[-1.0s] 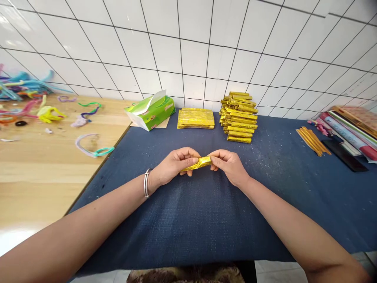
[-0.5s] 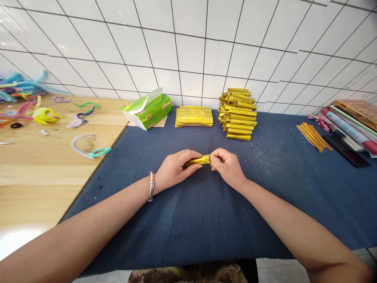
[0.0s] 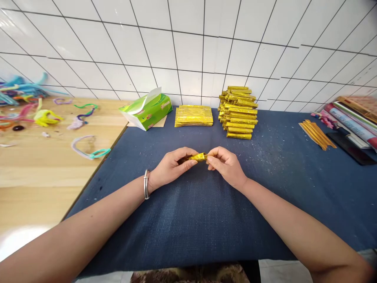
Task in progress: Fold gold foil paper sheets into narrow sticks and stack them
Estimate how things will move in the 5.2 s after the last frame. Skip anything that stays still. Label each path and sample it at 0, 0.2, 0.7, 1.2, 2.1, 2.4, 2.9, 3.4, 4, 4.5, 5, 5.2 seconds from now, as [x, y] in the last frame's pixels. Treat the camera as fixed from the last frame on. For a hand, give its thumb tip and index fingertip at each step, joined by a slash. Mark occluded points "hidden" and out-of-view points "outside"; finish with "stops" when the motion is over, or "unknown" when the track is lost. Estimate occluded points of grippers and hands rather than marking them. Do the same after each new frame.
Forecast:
left hand: [196, 163]/[199, 157] [196, 163]/[200, 159] [182, 158]/[185, 151] [180, 165]/[183, 160] [186, 169]/[190, 160] [184, 165]/[187, 160] [187, 166]/[190, 159] [187, 166]/[190, 160] [190, 166]/[191, 165] stops
right hand: [209, 159]/[208, 159] [209, 159]/[208, 159] [208, 158]/[205, 152] [204, 163]/[199, 157] [202, 167]/[196, 158] [197, 170]/[195, 158] [200, 168]/[195, 159] [201, 167]/[197, 160] [201, 167]/[202, 166] stops

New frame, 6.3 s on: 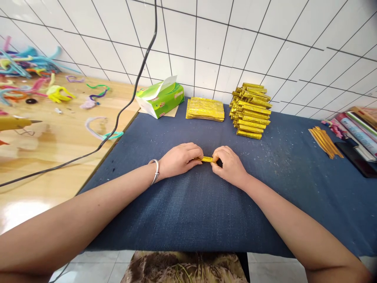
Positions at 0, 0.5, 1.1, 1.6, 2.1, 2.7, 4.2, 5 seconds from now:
folded gold foil paper stick: [206, 159] [206, 157] [206, 156] [203, 155] [202, 155] [203, 154] [205, 150] [217, 141]
left hand: [202, 162]/[202, 160] [200, 159]/[201, 158] [200, 159]/[201, 158] [194, 157]/[195, 153] [191, 156]/[191, 153] [192, 154]/[193, 154] [181, 132]/[181, 134] [186, 138]/[186, 140]
right hand: [217, 162]/[215, 163] [217, 161]/[217, 157] [216, 159]/[215, 160] [218, 159]/[218, 160] [216, 160]/[216, 160] [217, 159]/[216, 160] [222, 156]/[217, 157] [224, 151]/[226, 151]

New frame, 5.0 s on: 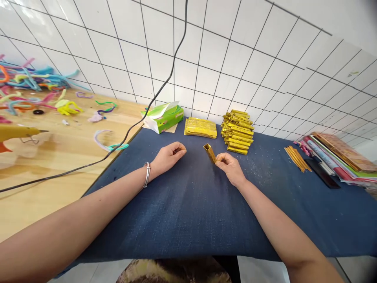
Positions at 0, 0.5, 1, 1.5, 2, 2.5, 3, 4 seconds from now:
folded gold foil paper stick: [211, 154] [225, 143] [215, 148] [199, 164] [198, 165] [199, 166] [202, 166] [196, 164]
left hand: [185, 151]/[185, 153] [187, 155]/[187, 156] [187, 157]/[187, 158] [188, 156]/[188, 152] [194, 170]/[195, 161] [199, 172]/[200, 166] [201, 174]/[201, 166] [193, 166]/[195, 161]
right hand: [217, 162]/[218, 162] [225, 156]/[225, 156] [222, 160]/[224, 162] [213, 170]/[213, 170] [211, 171]/[211, 172] [211, 172]/[211, 170] [208, 172]/[211, 158] [202, 181]/[206, 160]

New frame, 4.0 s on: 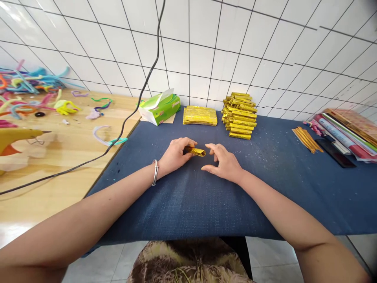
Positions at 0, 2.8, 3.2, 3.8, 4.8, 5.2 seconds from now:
gold foil sheet with tan back: hidden hidden hidden [197, 112] [189, 134] [199, 140]
left hand: [194, 154]/[195, 149] [188, 138]/[190, 137] [186, 136]/[190, 135] [185, 134]/[189, 133] [189, 139]/[190, 133] [198, 150]/[200, 152]

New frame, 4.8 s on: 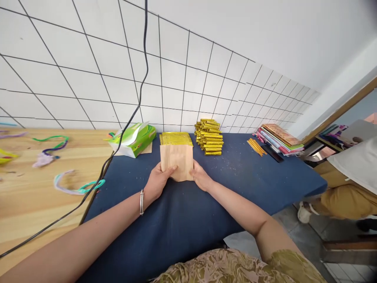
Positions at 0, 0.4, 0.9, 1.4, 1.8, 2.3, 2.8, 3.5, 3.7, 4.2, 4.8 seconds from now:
gold foil sheet with tan back: [177, 162] [185, 165] [196, 155] [186, 169] [189, 167] [189, 164] [189, 165] [188, 158] [188, 158] [189, 160] [191, 160]
left hand: [178, 167]/[176, 160] [187, 174]/[187, 175] [184, 183]/[185, 184] [170, 169]/[170, 162] [175, 175]/[178, 174] [179, 161]/[176, 164] [178, 165]/[176, 164] [179, 159]/[176, 160] [178, 157]/[176, 159] [180, 158]/[175, 148] [180, 158]/[182, 155]
right hand: [191, 165]/[186, 157] [197, 162]/[194, 162] [208, 152]/[204, 153] [197, 162]/[194, 155] [199, 187]/[195, 175] [201, 164]/[201, 165] [200, 166]/[202, 165] [203, 161]/[203, 161] [203, 160]/[203, 161] [203, 159]/[203, 159] [203, 158]/[201, 156]

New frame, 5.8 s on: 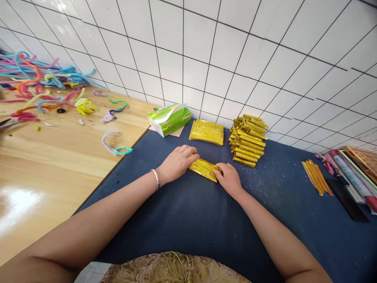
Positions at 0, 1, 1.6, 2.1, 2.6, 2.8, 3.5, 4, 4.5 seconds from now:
left hand: [193, 162]/[200, 159] [188, 183]/[197, 174] [198, 176]/[205, 164] [197, 174]/[204, 165] [193, 176]/[202, 166] [194, 175]/[202, 163] [194, 172]/[200, 159] [190, 169]/[197, 159] [188, 167]/[193, 156]
right hand: [216, 171]/[215, 170] [194, 199]/[199, 173] unknown

